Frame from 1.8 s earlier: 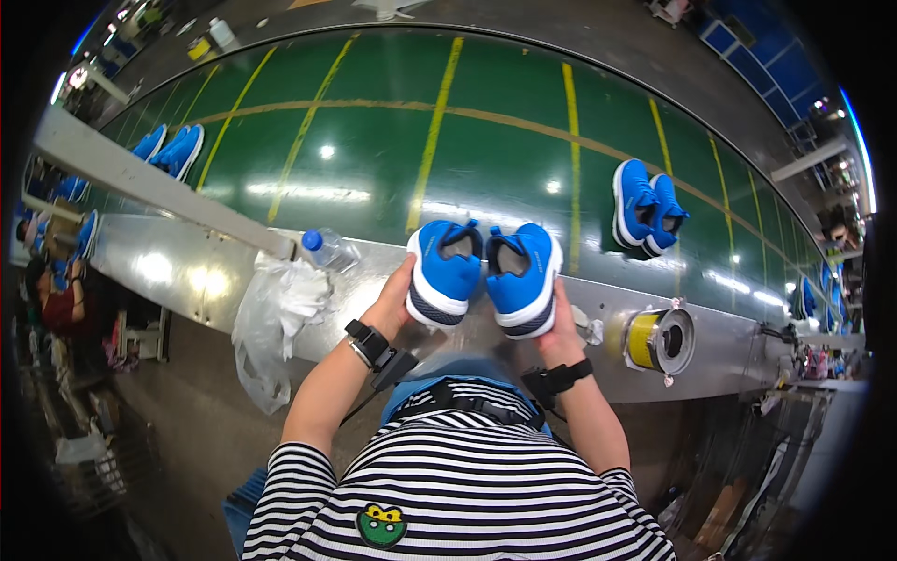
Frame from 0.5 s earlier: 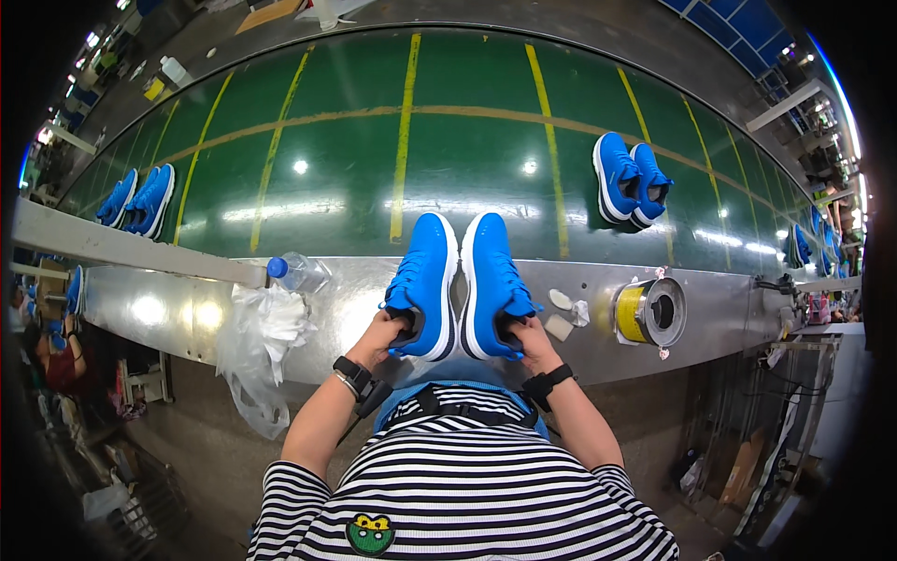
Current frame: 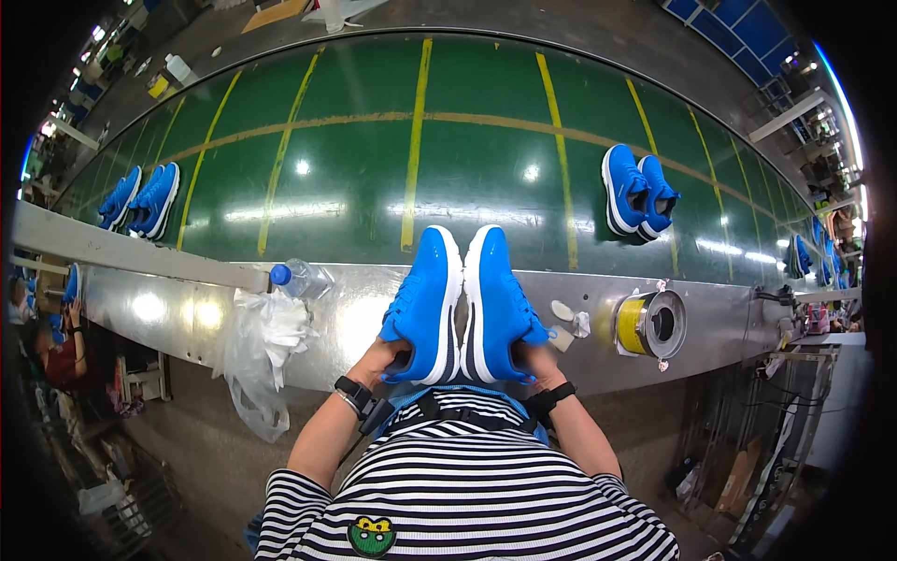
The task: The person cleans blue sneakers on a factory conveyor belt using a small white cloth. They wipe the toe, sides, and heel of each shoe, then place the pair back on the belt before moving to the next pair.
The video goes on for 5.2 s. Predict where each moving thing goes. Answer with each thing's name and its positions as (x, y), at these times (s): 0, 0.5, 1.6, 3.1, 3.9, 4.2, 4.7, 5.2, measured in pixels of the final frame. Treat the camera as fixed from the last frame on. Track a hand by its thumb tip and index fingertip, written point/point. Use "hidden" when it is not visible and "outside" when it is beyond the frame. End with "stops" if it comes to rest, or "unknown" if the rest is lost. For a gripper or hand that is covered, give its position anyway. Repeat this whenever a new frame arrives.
blue sneaker (first pair, left shoe): (425, 304) (427, 305) (455, 273) (491, 162) stops
blue sneaker (first pair, right shoe): (496, 303) (500, 305) (502, 266) (516, 167) stops
blue sneaker (second pair, left shoe): (144, 199) (144, 199) (144, 199) (167, 198) (202, 394) (374, 311) stops
blue sneaker (second pair, right shoe): (161, 201) (161, 201) (161, 201) (174, 197) (188, 438) (409, 335) (425, 325) (413, 323)
clear plastic bottle with blue cap: (300, 279) (300, 279) (300, 279) (300, 279) (300, 279) (300, 279) (300, 279) (245, 286)
left hand: (411, 346)/(417, 329) (405, 331)/(415, 322) (423, 339)/(416, 322) (187, 229)/(178, 218) (220, 459)/(208, 436) (408, 397)/(392, 377) (277, 295)/(231, 269) (251, 292)/(227, 271)
right hand: (509, 342)/(506, 322) (508, 342)/(505, 324) (477, 319)/(486, 295) (107, 280)/(126, 228) (336, 290)/(335, 267) (432, 356)/(449, 320) (432, 364)/(465, 326) (432, 357)/(460, 322)

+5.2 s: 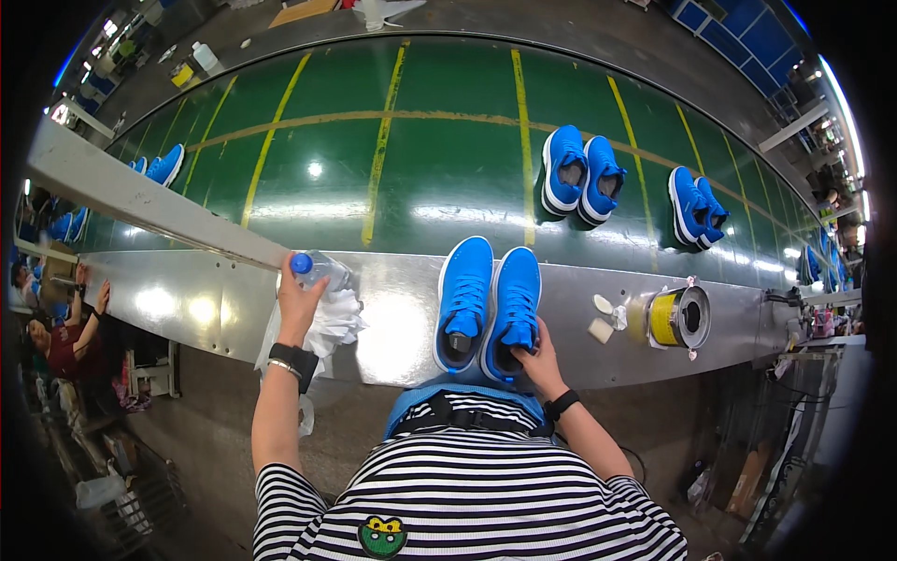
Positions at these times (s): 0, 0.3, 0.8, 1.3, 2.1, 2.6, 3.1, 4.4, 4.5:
blue sneaker (second pair, left shoe): (464, 303) (464, 303) (452, 304) (447, 299) (437, 297) (444, 306) (441, 321) stops
blue sneaker (second pair, right shoe): (512, 311) (512, 312) (524, 310) (521, 298) (499, 301) (504, 289) stops
small white cloth: (619, 317) (619, 317) (619, 317) (619, 317) (619, 317) (611, 311) (461, 281) hidden hidden
left hand: (325, 279)/(296, 255) (371, 330)/(321, 301) (437, 343)/(444, 325) (432, 335)/(438, 320) (426, 320)/(413, 306) (441, 318)/(422, 299) (440, 317)/(425, 297) (438, 323)/(416, 300) (434, 318)/(413, 295)
right hand: (510, 348)/(533, 316) (506, 351)/(532, 317) (528, 349)/(523, 334) (532, 329)/(525, 315) (517, 346)/(516, 334) (611, 312)/(612, 306) (467, 289)/(462, 282) (458, 288)/(456, 288) (462, 311)/(461, 309)

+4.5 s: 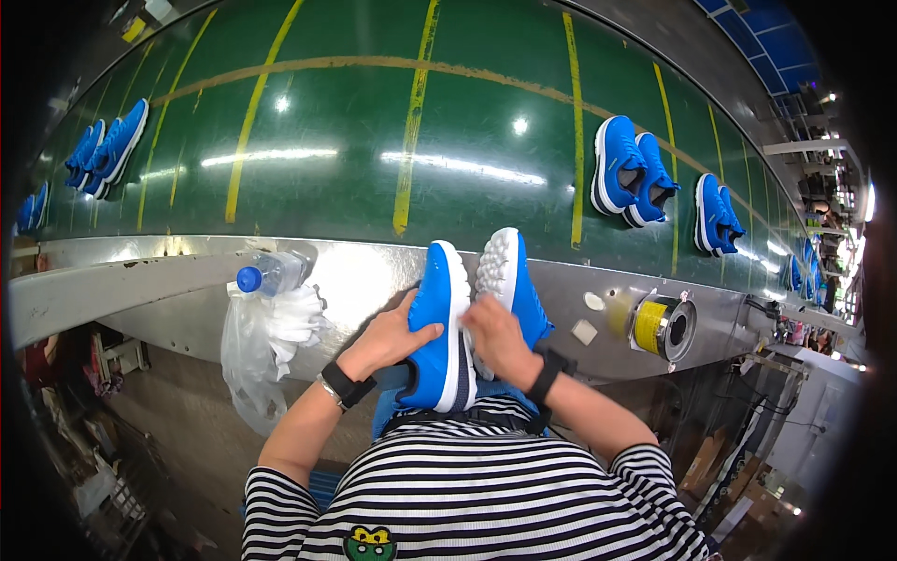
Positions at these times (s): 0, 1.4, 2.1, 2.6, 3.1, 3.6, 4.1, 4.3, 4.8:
blue sneaker (second pair, left shoe): (439, 327) (442, 292) (442, 292) (422, 289) (430, 290) (427, 281) (422, 294) stops
blue sneaker (second pair, right shoe): (513, 290) (489, 287) (504, 306) (494, 303) (511, 304) (529, 303) (524, 307) stops
small white cloth: hidden (490, 298) (587, 307) (597, 312) stops
left hand: (437, 326)/(408, 288) (473, 371)/(496, 342) (455, 374)/(469, 353) (420, 329)/(418, 307) (423, 333)/(417, 296) (417, 330)/(390, 281) (404, 340)/(381, 292) (398, 340)/(378, 293) (391, 345)/(372, 300)
right hand: (469, 319)/(467, 316) (496, 300)/(495, 295) (592, 311)/(598, 301) (509, 333)/(510, 302) (502, 335)/(503, 295) (514, 338)/(545, 285) (514, 336)/(550, 295) stops

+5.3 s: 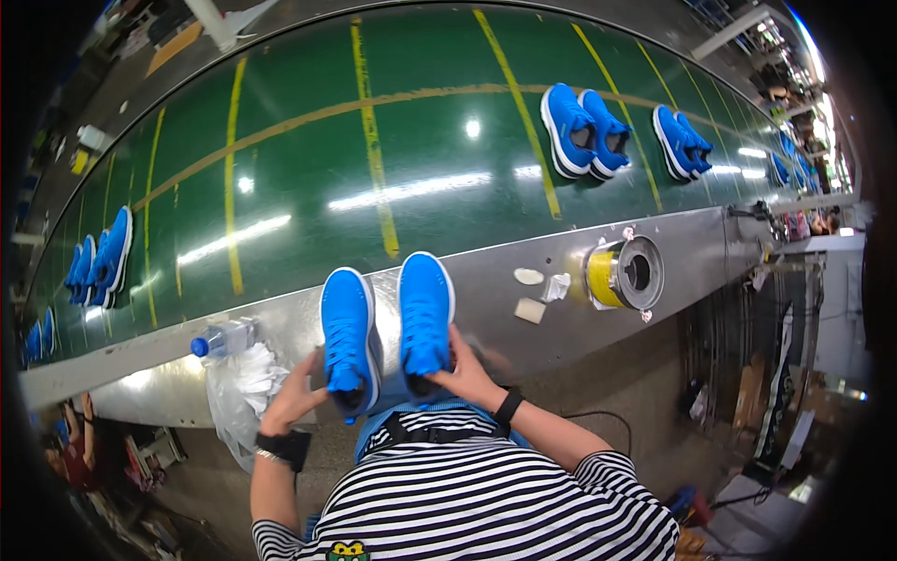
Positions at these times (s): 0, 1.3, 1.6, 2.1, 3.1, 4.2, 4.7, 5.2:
blue sneaker (second pair, right shoe): (426, 323) (410, 312) (411, 311) (409, 313) hidden (407, 314) stops
white oval cleaning pad: (528, 276) (412, 257) (421, 258) (414, 257) (417, 260) (413, 264) (429, 246) (409, 256)
left hand: (328, 393)/(317, 353) (432, 336)/(387, 290) stops
right hand: (428, 370)/(447, 325) (414, 271)/(413, 266) (418, 270)/(417, 265) (409, 271)/(409, 267) (414, 273)/(412, 268) (412, 276)/(416, 274) (427, 262)/(424, 263) (408, 277)/(407, 276)

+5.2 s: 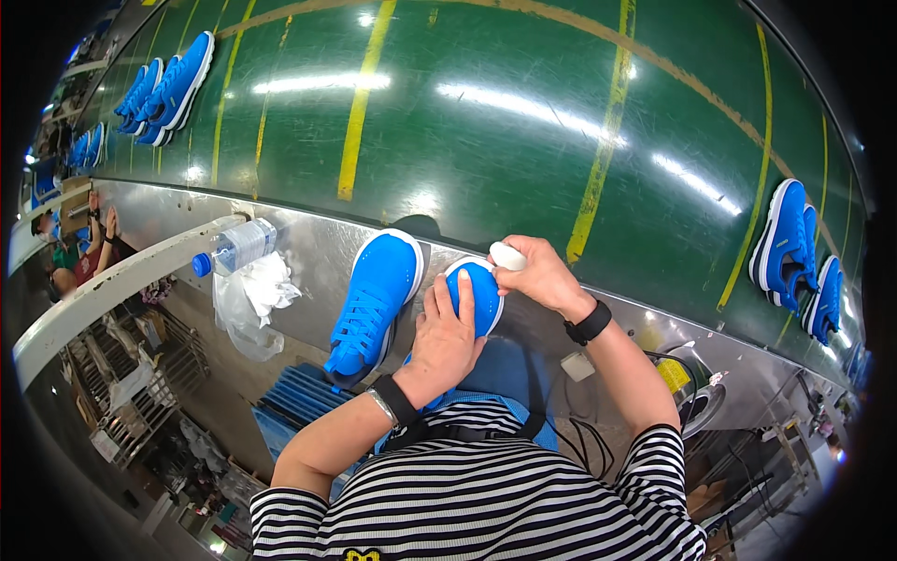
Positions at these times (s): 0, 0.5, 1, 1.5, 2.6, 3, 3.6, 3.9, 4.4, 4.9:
blue sneaker (second pair, left shoe): (374, 304) (374, 304) (374, 304) (378, 294) (385, 297) (366, 307) (392, 293) (405, 297) (403, 317) (370, 325)
blue sneaker (second pair, right shoe): (468, 309) (467, 307) (467, 307) (467, 339) (467, 339) (467, 339) (467, 339) (467, 339) (489, 318) (467, 326)
white oval cleaning pad: (507, 255) (506, 254) (553, 279) (592, 319) (421, 286) (443, 278) (577, 321) (570, 323) stops
left hand: (477, 339)/(459, 276) (477, 340)/(457, 276) (477, 335)/(462, 270) (407, 315)/(369, 239) (403, 313)/(364, 251) (377, 359)/(342, 287) (378, 334)/(361, 282) (384, 332)/(372, 282) (392, 351)/(365, 305) (374, 355)/(326, 313)
right hand: (492, 270)/(492, 264) (490, 268)/(490, 265) (551, 280)/(543, 274) (583, 312)/(589, 309) (422, 287)/(436, 279) (443, 277)/(457, 270) (584, 320)/(594, 310) (520, 359)/(550, 329) (454, 363)/(499, 338) (440, 368)/(489, 343)

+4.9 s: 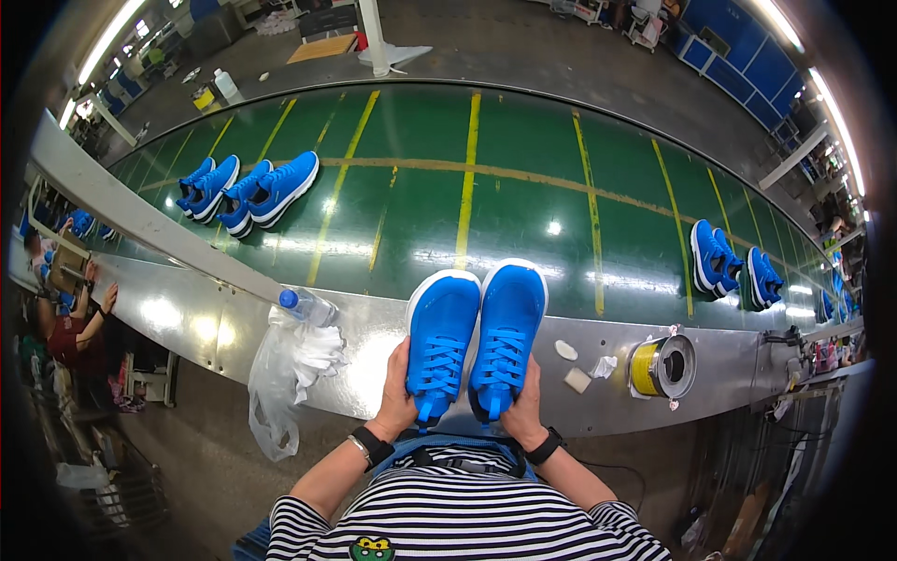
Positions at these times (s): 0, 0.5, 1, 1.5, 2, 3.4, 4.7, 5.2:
blue sneaker (second pair, left shoe): (440, 344) (419, 357) (408, 362) (410, 353) (409, 354) (411, 358) (409, 351) (407, 352)
blue sneaker (second pair, right shoe): (506, 337) (482, 366) stops
white oval cleaning pad: (566, 349) (566, 349) (566, 362) (484, 303) (418, 307) hidden hidden hidden
left hand: (436, 383)/(407, 335) (409, 393)/(391, 354) (378, 399)/(375, 360) (430, 378)/(424, 334) (431, 376)/(429, 335) (440, 375)/(430, 331) (437, 364)/(416, 329) (435, 363)/(415, 327)
right hand: (491, 381)/(523, 345) (548, 373)/(556, 357) (569, 358)/(574, 352) (485, 312)/(491, 314) (423, 314)/(426, 312) (420, 312)/(423, 308) (411, 308)/(420, 308) (410, 310)/(413, 305)

